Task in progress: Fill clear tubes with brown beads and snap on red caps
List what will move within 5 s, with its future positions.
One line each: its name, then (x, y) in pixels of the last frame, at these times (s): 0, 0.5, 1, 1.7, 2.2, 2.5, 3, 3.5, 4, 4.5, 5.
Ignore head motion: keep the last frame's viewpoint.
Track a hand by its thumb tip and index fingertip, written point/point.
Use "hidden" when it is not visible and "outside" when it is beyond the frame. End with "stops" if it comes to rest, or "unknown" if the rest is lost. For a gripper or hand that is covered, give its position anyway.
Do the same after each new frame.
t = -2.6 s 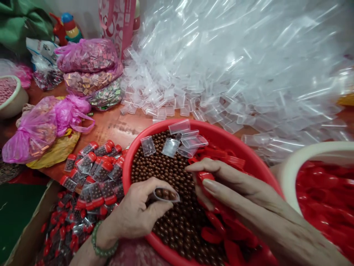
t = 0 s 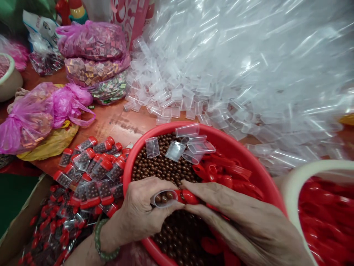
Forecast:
clear plastic tube: (164, 198) (161, 193) (159, 200) (167, 201) (167, 201) (166, 201) (167, 201) (154, 225) hidden hidden hidden
red cap: (190, 197) (192, 197) (167, 195) (172, 196) (173, 196) (173, 196) (175, 193) (159, 213) hidden hidden hidden
clear plastic tube: (152, 147) (152, 147) (152, 147) (152, 147) (152, 147) (152, 147) (152, 147) (152, 147) (152, 146) (159, 169) (168, 199)
left hand: (185, 202)/(181, 201) (189, 207)/(181, 202) (196, 220)/(198, 211) (192, 222)/(192, 219) (184, 222)/(175, 221) (196, 227)/(175, 221) (210, 229)/(181, 228) (157, 209)/(164, 234) (136, 179)/(129, 161) (133, 174)/(137, 160) (174, 226)/(163, 189)
right hand: (189, 206)/(177, 189) (198, 209)/(185, 183) (170, 202)/(161, 195) (177, 201)/(163, 192) unknown

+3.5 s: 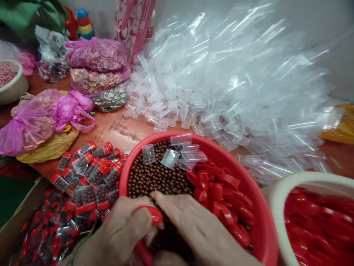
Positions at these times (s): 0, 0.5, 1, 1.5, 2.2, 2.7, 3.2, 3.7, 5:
clear plastic tube: (148, 154) (148, 153) (154, 175) (163, 204) (161, 201) (157, 193) (155, 192) (157, 193) (158, 195)
left hand: (150, 210)/(156, 236) (132, 184)/(127, 166) (130, 179)/(134, 165) (167, 231)/(158, 194) (159, 201)/(166, 200) (157, 197)/(160, 191) (157, 195)/(163, 191) (160, 199)/(166, 196) (183, 203)/(166, 194)
right hand: (158, 233)/(152, 197) (146, 156)/(151, 148) (150, 177)/(152, 184) (151, 191)/(157, 196) (177, 199)/(167, 201) (189, 174)/(190, 178) (189, 180)/(185, 179) unknown

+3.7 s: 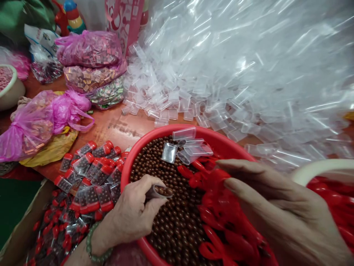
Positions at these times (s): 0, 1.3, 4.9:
clear plastic tube: (159, 192) (160, 197) (155, 214)
red cap: hidden (196, 179) (168, 210)
left hand: (162, 199)/(168, 195) (186, 203)/(168, 193) (191, 234)/(170, 223)

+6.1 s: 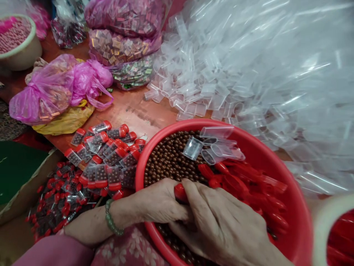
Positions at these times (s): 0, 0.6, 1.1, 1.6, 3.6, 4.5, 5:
red cap: (180, 191) (164, 199) hidden hidden hidden hidden hidden
clear plastic tube: (192, 148) (192, 148) (196, 143) (183, 147) (188, 185) (207, 203) (195, 196)
red cap: hidden hidden hidden hidden hidden (238, 203) (213, 208)
left hand: (207, 229)/(214, 229) (220, 228)/(215, 229) (154, 165)/(156, 150) (163, 166)/(172, 151) (197, 196)/(201, 190) (253, 227)/(217, 201) (233, 215)/(206, 198)
right hand: (174, 208)/(179, 184) (179, 225)/(159, 193) (190, 148)/(202, 145) (189, 151)/(181, 152) (252, 214)/(226, 208) (256, 184)/(250, 176) (223, 212)/(217, 188)

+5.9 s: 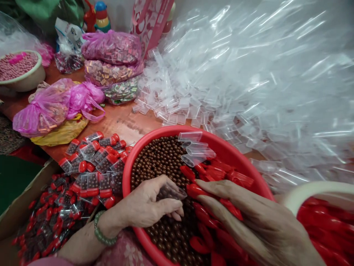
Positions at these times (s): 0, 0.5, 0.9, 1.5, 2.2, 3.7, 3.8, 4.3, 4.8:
clear plastic tube: (170, 193) (166, 190) (171, 195) (162, 190) (156, 191) hidden hidden hidden hidden
red cap: (196, 191) (178, 182) (177, 185) (168, 181) (163, 183) hidden hidden hidden hidden
clear plastic tube: hidden hidden hidden hidden hidden (165, 178) (167, 179) (164, 186) (157, 181)
left hand: (195, 205)/(179, 199) (192, 204)/(180, 198) (180, 207)/(176, 200) (193, 206)/(180, 200) (157, 172)/(163, 200) (150, 183)/(155, 162) (156, 189)/(159, 163) (163, 191)/(170, 188) (162, 186)/(170, 181)
right hand: (202, 200)/(193, 190) (179, 185)/(173, 180) (179, 189)/(176, 183) (159, 199)/(166, 171) (176, 197)/(166, 171) (161, 193)/(154, 177) (163, 194)/(153, 177) (169, 193)/(161, 168) (201, 169)/(190, 168)

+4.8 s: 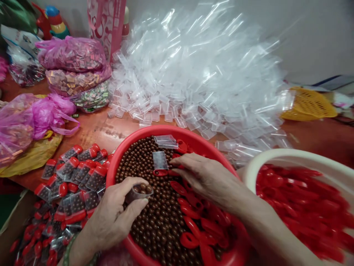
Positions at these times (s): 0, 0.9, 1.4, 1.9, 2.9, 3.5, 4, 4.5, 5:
clear plastic tube: (139, 192) (144, 193) (149, 193) (137, 187) (138, 184) (141, 187) (142, 186) stops
red cap: hidden (157, 173) (172, 183) (166, 183) (155, 185) (165, 164) (144, 169) (148, 171) hidden
left hand: (145, 197)/(152, 189) (152, 198)/(158, 193) (158, 203)/(163, 197) (157, 197)/(150, 188) (160, 195)/(151, 181) (137, 190)/(155, 178) (148, 205)/(160, 189) (151, 197)/(159, 191) (150, 194)/(158, 181)
right hand: (178, 167)/(170, 168) (163, 174)/(159, 176) (175, 190)/(165, 176) unknown

